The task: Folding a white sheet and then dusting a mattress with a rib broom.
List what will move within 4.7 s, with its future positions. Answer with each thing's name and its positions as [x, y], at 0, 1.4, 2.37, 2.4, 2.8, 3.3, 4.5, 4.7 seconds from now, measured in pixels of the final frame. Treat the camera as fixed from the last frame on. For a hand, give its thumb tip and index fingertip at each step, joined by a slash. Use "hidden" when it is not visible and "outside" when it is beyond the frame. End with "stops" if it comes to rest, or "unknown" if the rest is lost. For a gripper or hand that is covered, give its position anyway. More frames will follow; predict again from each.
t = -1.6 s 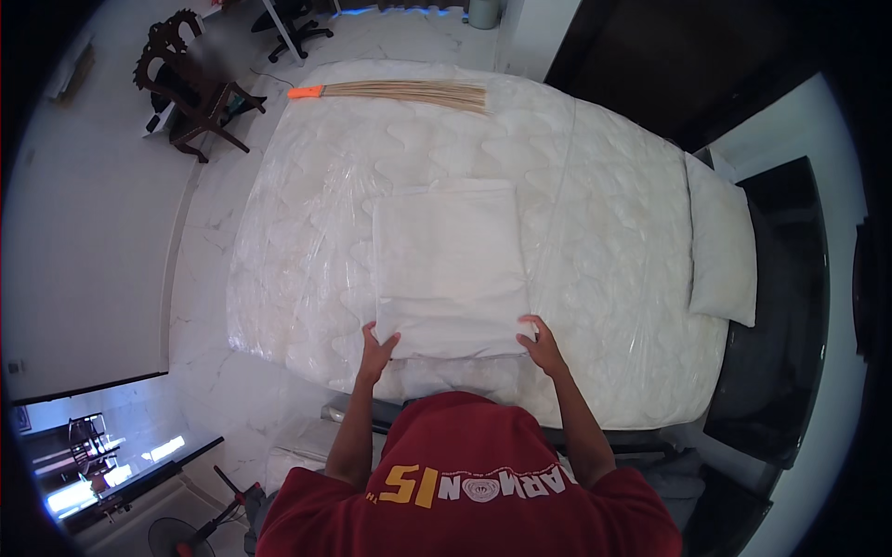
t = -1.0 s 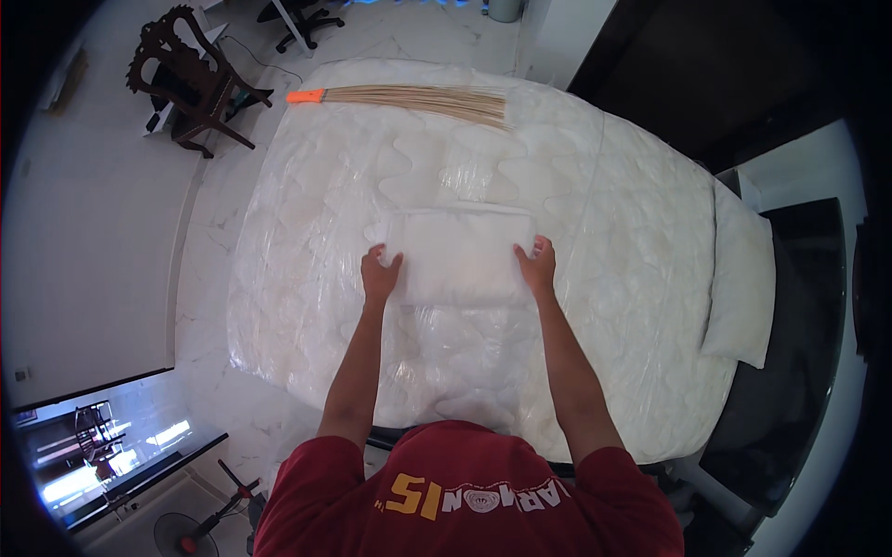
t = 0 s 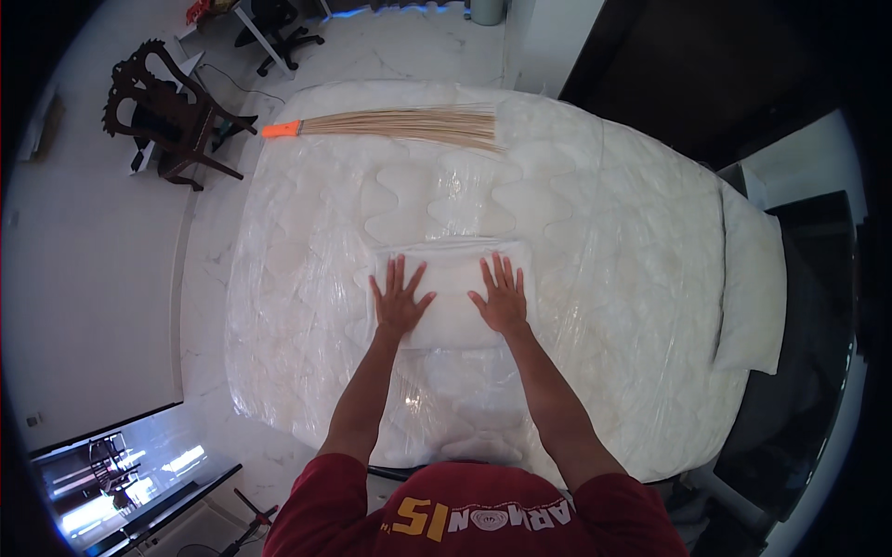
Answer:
folded white sheet: [450, 292] [557, 493] outside outside outside outside stops
left hand: [430, 293]/[419, 264] [499, 418]/[491, 398] outside/[665, 550] outside/[662, 545] [598, 538]/[622, 541] [522, 456]/[540, 435] [290, 411]/[280, 391] [287, 404]/[282, 379]
right hand: [467, 296]/[479, 261] [551, 480]/[552, 475] outside outside outside [615, 543]/[619, 548] [365, 398]/[363, 372] [350, 401]/[358, 376]

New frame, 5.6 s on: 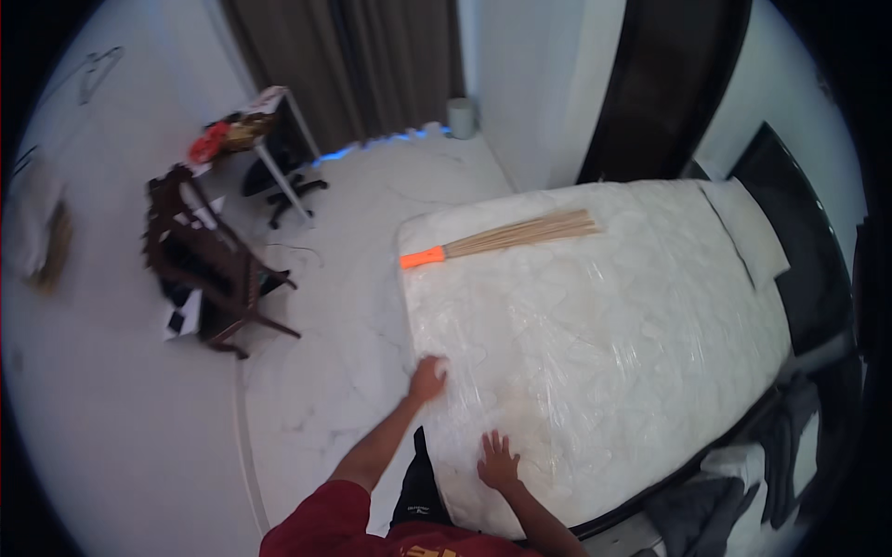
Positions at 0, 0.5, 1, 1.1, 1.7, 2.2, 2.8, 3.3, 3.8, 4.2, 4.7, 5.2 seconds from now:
rib broom with orange handle: [498, 238] [508, 248] [584, 374] [582, 395] [615, 482] [619, 524] [441, 398] [540, 511] outside [506, 426] [559, 547] [563, 514]
left hand: [446, 372]/[444, 362] [427, 282]/[419, 265] [493, 447]/[496, 440] [482, 465]/[490, 455] [445, 452]/[479, 433] [445, 448]/[479, 430] [433, 399]/[459, 388] [442, 397]/[472, 389] [435, 397]/[471, 389] [428, 419]/[464, 420] [440, 426]/[471, 418] [454, 459]/[476, 436]
right hand: [478, 465]/[489, 436] [479, 458]/[490, 449] [516, 417]/[527, 420] [515, 442]/[524, 443] [534, 520]/[536, 521] [546, 546]/[557, 551] [433, 480]/[441, 476] [467, 515]/[468, 517] [440, 554]/[438, 553] [438, 488]/[443, 489] [473, 548]/[471, 548] [507, 549]/[510, 548]

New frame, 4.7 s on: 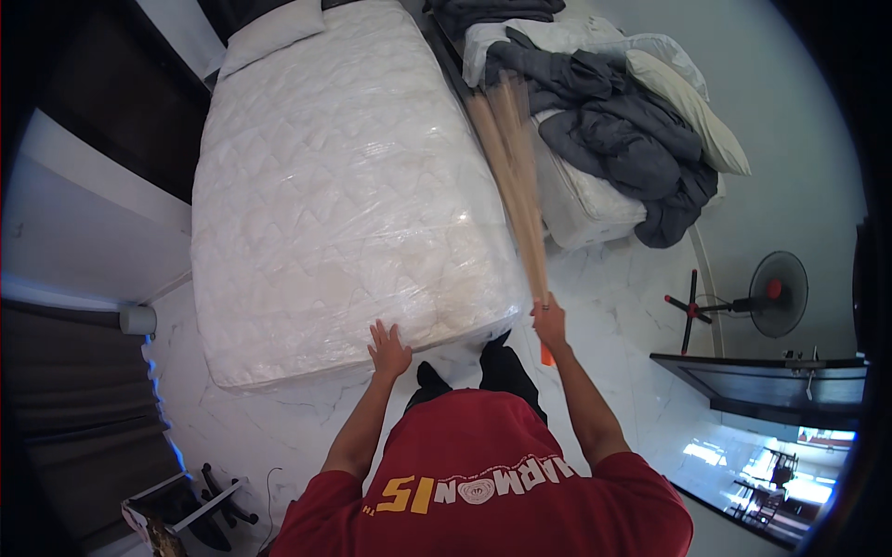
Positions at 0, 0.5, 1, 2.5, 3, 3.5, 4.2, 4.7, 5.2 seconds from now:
rib broom with orange handle: [524, 216] [498, 215] [462, 258] [414, 111] [391, 80] [433, 34] [422, 40] [443, 24] [383, 16]
left hand: [406, 350]/[394, 321] [441, 333]/[416, 314] [445, 323]/[416, 313] [457, 193]/[435, 183] [439, 156]/[412, 150] [434, 154]/[410, 154] [431, 131]/[402, 137] [417, 92]/[398, 90] [417, 94]/[403, 94]
right hand: [532, 300]/[534, 301] [536, 266]/[536, 264] [557, 250]/[557, 248] [473, 126]/[479, 134] [449, 95]/[454, 103] [458, 64]/[464, 74] [474, 55]/[485, 60] [506, 35]/[517, 40] [418, 43]/[415, 43]

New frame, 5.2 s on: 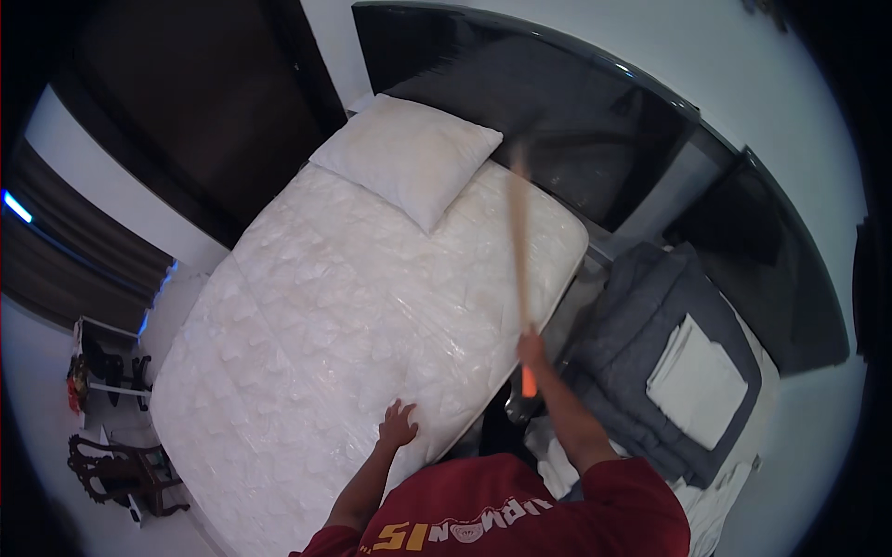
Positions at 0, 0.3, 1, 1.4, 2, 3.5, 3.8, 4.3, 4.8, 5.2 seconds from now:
rib broom with orange handle: [521, 267] [430, 357] [427, 303] [337, 327] [337, 327] [337, 327] [337, 327] [337, 327] [337, 327] [416, 314]
square white pillow: [407, 156] [407, 156] [407, 156] [407, 156] [383, 253] [394, 522] outside outside outside hidden
left hand: [419, 425]/[415, 403] [419, 411]/[407, 408] [415, 361]/[400, 352] [423, 350]/[413, 350] [336, 307]/[364, 296] outside outside outside [448, 476]/[420, 475] [416, 418]/[393, 430]
right hand: [526, 340]/[529, 331] [513, 371]/[502, 361] [516, 320]/[513, 315] [450, 241]/[456, 240] [437, 309]/[446, 320] [353, 454]/[345, 441] outside/[386, 553] outside [441, 335]/[430, 313] [493, 324]/[490, 305]

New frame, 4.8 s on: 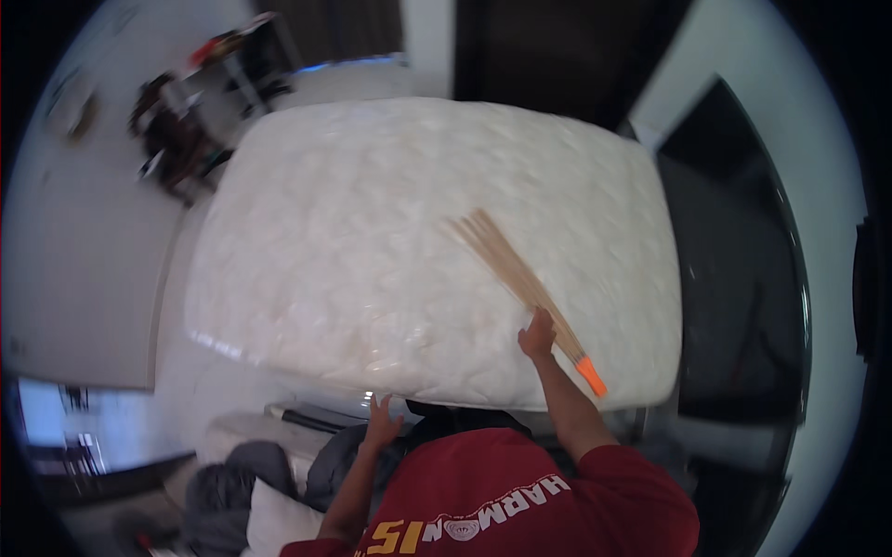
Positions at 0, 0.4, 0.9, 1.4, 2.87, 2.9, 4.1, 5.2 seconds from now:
rib broom with orange handle: [530, 292] [525, 304] [592, 323] [596, 348] [645, 257] [670, 255] [691, 184] [691, 198]
left hand: [402, 416]/[388, 392] [435, 355]/[409, 342] [463, 360]/[461, 325] [480, 371]/[493, 336] [577, 347]/[576, 325] [584, 346]/[584, 325] [686, 231]/[676, 212] [696, 235]/[684, 209]
right hand: [524, 332]/[537, 311] [557, 369]/[570, 357] [566, 384]/[574, 383] [565, 403]/[568, 404] [648, 333]/[648, 325] [664, 325]/[664, 318] [697, 277]/[689, 272] [624, 328]/[645, 293]

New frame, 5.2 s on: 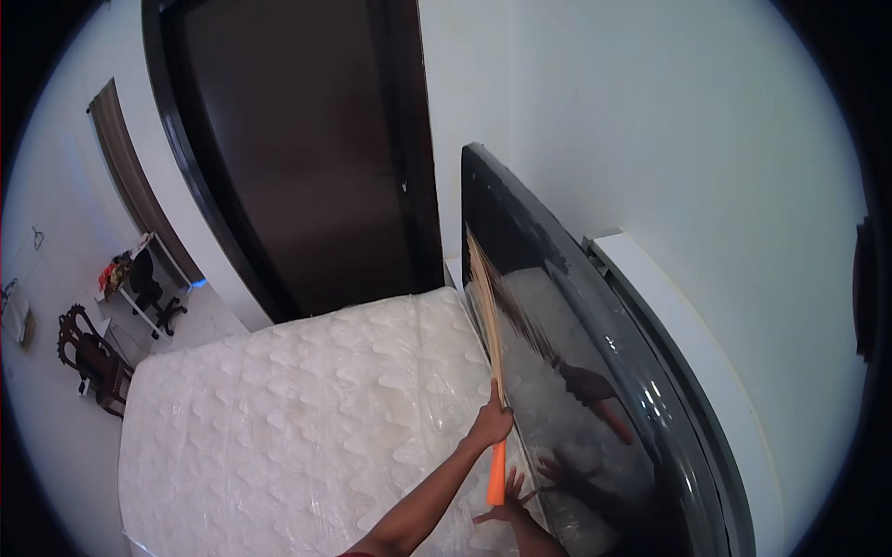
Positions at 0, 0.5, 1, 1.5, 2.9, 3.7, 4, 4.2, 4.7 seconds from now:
rib broom with orange handle: [495, 359] [524, 354] [514, 369] [473, 312] [524, 415] [527, 407] [565, 392] [565, 398] [569, 407]
left hand: [510, 410]/[488, 380] [530, 424]/[507, 383] [516, 438]/[493, 393] [466, 371]/[460, 317] [560, 442]/[527, 426] [562, 445]/[532, 437] [596, 448]/[565, 427] [594, 480]/[564, 453] [570, 493]/[544, 450]
right hand: [474, 523]/[500, 472] [542, 490]/[557, 467] [648, 427]/[675, 393] [638, 423]/[666, 390] [648, 423]/[672, 387] [639, 429]/[671, 387] [651, 430]/[683, 389] [642, 426]/[675, 386] [647, 421]/[669, 386]

